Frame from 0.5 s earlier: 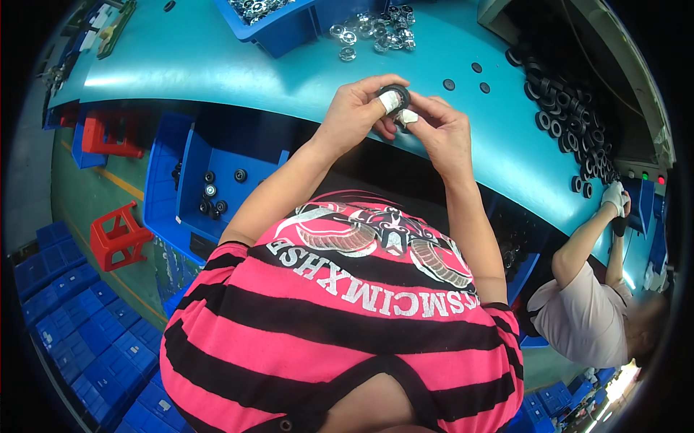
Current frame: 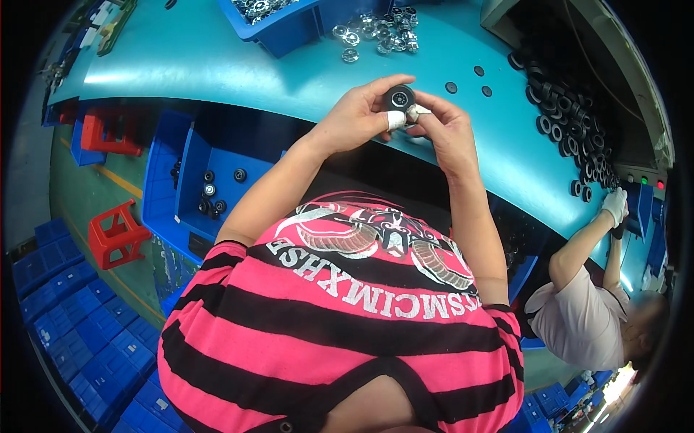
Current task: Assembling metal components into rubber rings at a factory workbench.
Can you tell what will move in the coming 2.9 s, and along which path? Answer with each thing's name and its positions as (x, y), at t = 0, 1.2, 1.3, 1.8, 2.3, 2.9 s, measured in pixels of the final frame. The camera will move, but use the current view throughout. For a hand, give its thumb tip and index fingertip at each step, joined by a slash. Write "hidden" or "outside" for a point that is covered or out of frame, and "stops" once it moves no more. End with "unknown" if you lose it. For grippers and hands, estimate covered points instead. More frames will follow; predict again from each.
left hand: (404, 116)/(412, 83) (397, 120)/(393, 96) (396, 121)/(391, 96) (218, 183)/(212, 157) (357, 135)/(364, 121) (393, 78)/(412, 69)
right hand: (415, 115)/(406, 94) (414, 117)/(402, 100) (410, 118)/(399, 103) (522, 38)/(526, 24) (517, 30)/(522, 18) (432, 102)/(426, 84)

